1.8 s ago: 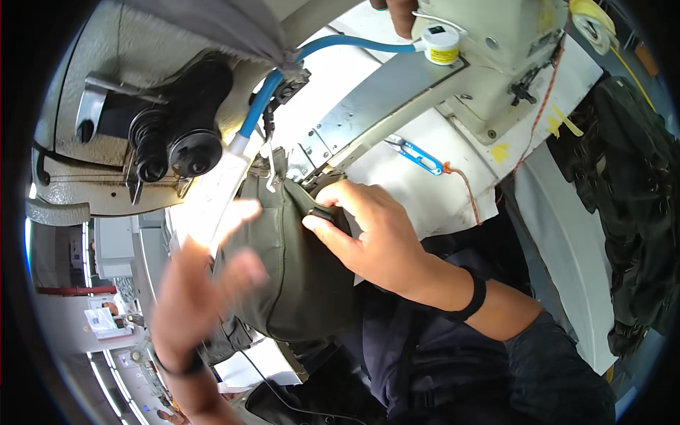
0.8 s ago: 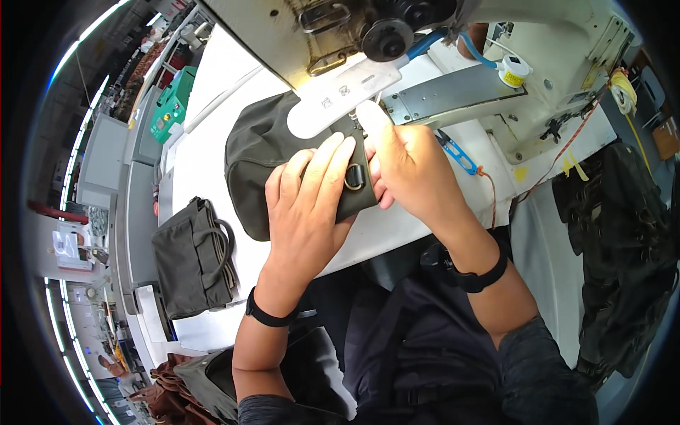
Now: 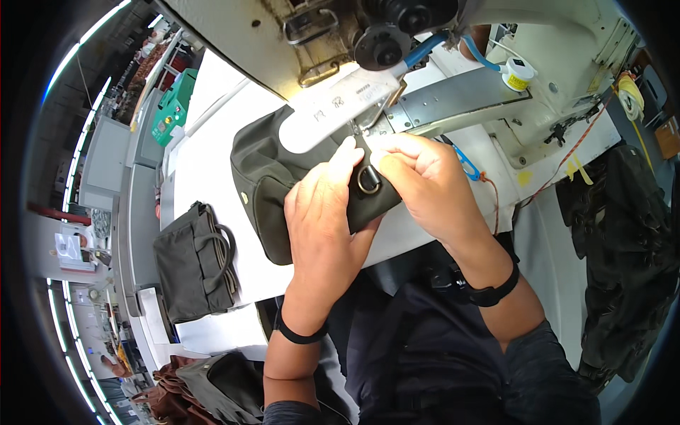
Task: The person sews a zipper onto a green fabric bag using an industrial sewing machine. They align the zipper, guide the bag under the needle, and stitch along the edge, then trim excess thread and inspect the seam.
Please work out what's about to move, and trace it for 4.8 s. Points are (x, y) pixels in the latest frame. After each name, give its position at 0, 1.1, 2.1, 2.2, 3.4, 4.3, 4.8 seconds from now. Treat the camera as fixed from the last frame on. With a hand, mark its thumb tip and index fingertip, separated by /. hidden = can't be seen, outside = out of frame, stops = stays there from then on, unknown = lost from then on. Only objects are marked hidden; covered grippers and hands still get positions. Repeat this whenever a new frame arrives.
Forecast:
olive green fabric bag: (289, 175) (289, 159) (292, 179) (290, 180) (275, 172) (265, 166) (293, 145)
left hand: (369, 217)/(360, 154) (378, 202)/(355, 163) (365, 180)/(350, 173) (366, 180)/(352, 174) (348, 156)/(342, 161) (336, 142)/(332, 137) (319, 171)/(337, 161)
right hand: (380, 156)/(366, 160) (387, 186)/(377, 161) (378, 184)/(360, 165) (379, 183)/(360, 165) (371, 165)/(359, 162) (377, 153)/(378, 147) (364, 180)/(364, 172)

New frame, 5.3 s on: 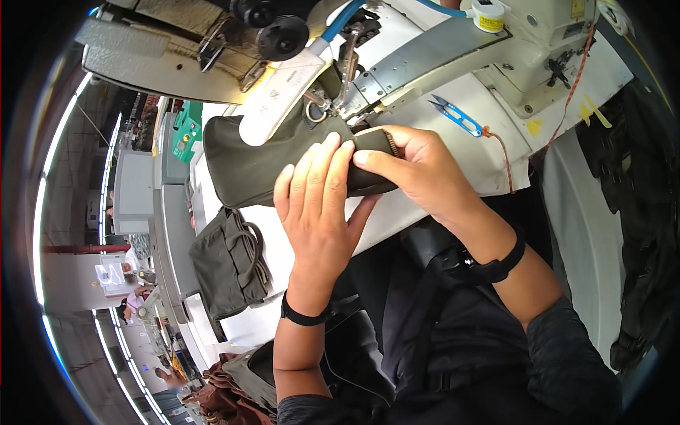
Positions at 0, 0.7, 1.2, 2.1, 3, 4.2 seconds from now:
olive green fabric bag: (282, 157) (267, 164) (265, 154) (272, 133) (270, 139) (282, 133)
left hand: (367, 189)/(347, 145) (356, 184)/(342, 130) (343, 166)/(343, 130) (342, 166)/(340, 128) (336, 163)/(340, 126) (360, 157)/(355, 125)
right hand: (360, 154)/(352, 156) (363, 130)/(361, 143) (365, 114)/(388, 133) (364, 104)/(369, 95) (357, 99)/(361, 94) unknown

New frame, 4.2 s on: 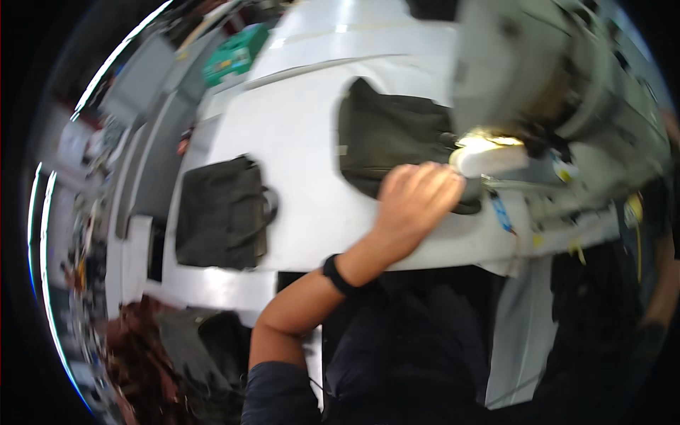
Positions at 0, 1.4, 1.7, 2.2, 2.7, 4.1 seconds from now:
left hand: (443, 202)/(462, 181) (419, 193)/(458, 176) (431, 191)/(455, 176) (431, 191)/(455, 178) (436, 203)/(453, 179) (420, 197)/(459, 175)

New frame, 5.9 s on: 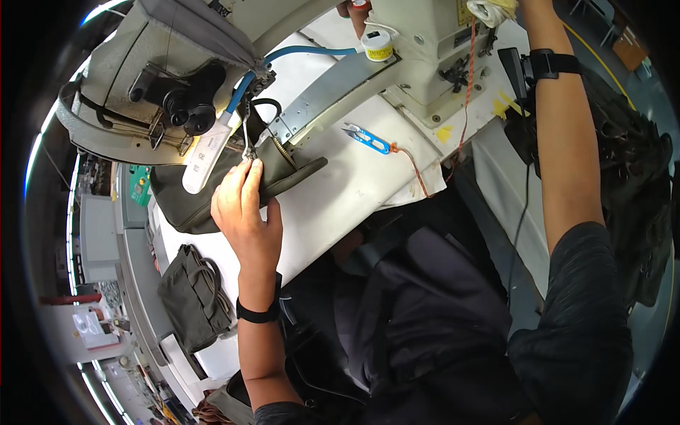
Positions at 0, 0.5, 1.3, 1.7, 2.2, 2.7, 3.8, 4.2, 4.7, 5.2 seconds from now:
olive green fabric bag: (218, 189) (252, 176) (263, 163) (258, 167) (258, 162) (253, 156) (258, 157) (257, 155) (246, 158) (251, 157)
left hand: (265, 199)/(259, 161) (301, 185)/(225, 160) (262, 182)/(258, 165) (258, 175)/(254, 160) (268, 177)/(258, 162) (272, 180)/(264, 171) (251, 175)/(246, 168) (260, 177)/(255, 163) (249, 174)/(244, 167) (261, 172)/(251, 166)

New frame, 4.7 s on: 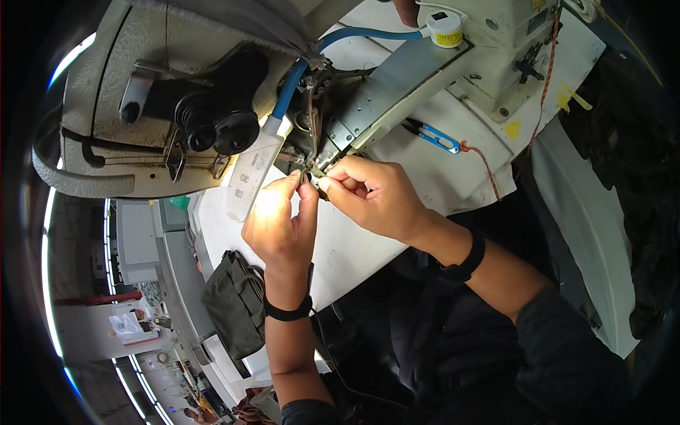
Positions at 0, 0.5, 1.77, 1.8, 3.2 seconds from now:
olive green fabric bag: (297, 161) (304, 160) (302, 165) (302, 165) (317, 174)
left hand: (303, 180)/(297, 173) (317, 177)/(304, 171) (314, 196)/(304, 184) (315, 195)/(306, 183) (320, 189)/(312, 173)

